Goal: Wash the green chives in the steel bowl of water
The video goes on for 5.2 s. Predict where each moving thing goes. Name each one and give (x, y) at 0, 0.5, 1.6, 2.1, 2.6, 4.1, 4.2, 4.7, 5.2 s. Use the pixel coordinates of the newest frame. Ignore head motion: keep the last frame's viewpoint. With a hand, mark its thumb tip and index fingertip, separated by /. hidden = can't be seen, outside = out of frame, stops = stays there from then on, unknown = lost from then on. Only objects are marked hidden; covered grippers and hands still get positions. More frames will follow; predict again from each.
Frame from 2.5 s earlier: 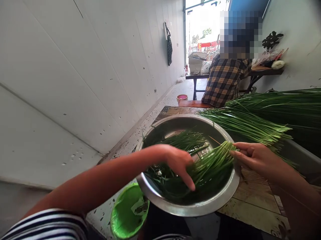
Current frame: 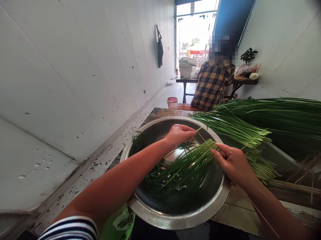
left hand: (196, 134)/(197, 134) (197, 132)/(197, 132) (197, 133)/(199, 132) (199, 134)/(199, 132) (204, 138)/(204, 136) (189, 135)/(192, 136) (191, 132)/(192, 133) (199, 134)/(199, 134) (202, 133)/(200, 134)
right hand: (210, 149)/(212, 157) (212, 150)/(211, 156) (211, 150)/(212, 156) (212, 150)/(209, 153) (213, 149)/(208, 149) stops

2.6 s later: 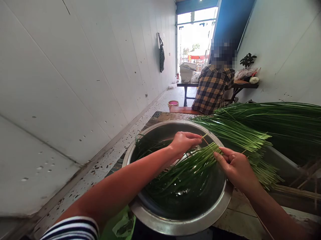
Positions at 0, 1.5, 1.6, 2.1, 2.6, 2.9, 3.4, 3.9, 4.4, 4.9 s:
left hand: (205, 142)/(204, 140) (190, 139)/(192, 140) (191, 136)/(193, 136) (200, 138)/(199, 138) stops

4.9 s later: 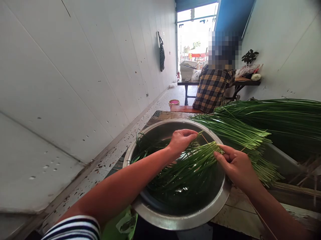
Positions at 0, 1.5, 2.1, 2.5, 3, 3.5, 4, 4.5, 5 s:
left hand: (199, 135)/(199, 134) (200, 133)/(198, 135) (201, 134)/(199, 134) (202, 135)/(200, 134) (205, 137)/(206, 138) (194, 142)/(190, 143) (180, 148)/(180, 141) (177, 145)/(179, 140) (169, 148)/(168, 147)

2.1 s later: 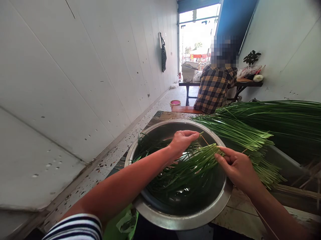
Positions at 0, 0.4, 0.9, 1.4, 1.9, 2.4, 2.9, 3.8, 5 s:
left hand: (202, 134)/(200, 134) (204, 136)/(201, 135) (206, 137)/(207, 139) (196, 143)/(191, 144) (181, 148)/(181, 142) (179, 145)/(180, 140) (170, 149)/(170, 147) (186, 141)/(186, 140) (174, 141)/(178, 137)

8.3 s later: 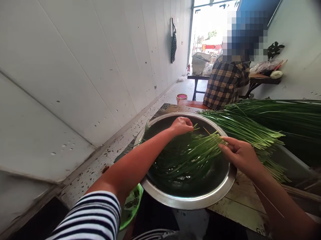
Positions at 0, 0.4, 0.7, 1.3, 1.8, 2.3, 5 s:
bunch of green chives on a bamboo skewer: (197, 153) (195, 152) (195, 152) (195, 152) (196, 152) (196, 152) (231, 96)
left hand: (192, 129)/(193, 129) (200, 127)/(198, 127) (201, 127)/(200, 127) (202, 127)/(202, 127) (203, 129)/(203, 128) (202, 127)/(202, 126) (170, 108)/(176, 106)
right hand: (218, 145)/(214, 140) (218, 144)/(213, 141) (217, 143)/(213, 141) (217, 143)/(213, 142) (217, 144)/(213, 141) (218, 143)/(214, 142) (295, 76)/(274, 106)

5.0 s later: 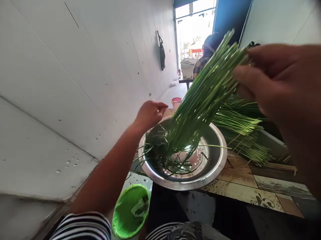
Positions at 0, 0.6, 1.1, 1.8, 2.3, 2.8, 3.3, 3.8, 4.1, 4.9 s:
bunch of green chives on a bamboo skewer: (203, 97) (196, 116) (196, 129) (196, 142) (196, 146) stops
left hand: (165, 111)/(170, 109) (203, 151)/(204, 154) (180, 145)/(181, 148) (176, 131)/(177, 130) (202, 121)/(202, 121) (204, 121)/(204, 118) (204, 121)/(206, 117) (203, 121)/(205, 117) (203, 121)/(205, 118) (204, 118)/(204, 118)
right hand: (232, 82)/(230, 100) (209, 100)/(205, 103) unknown

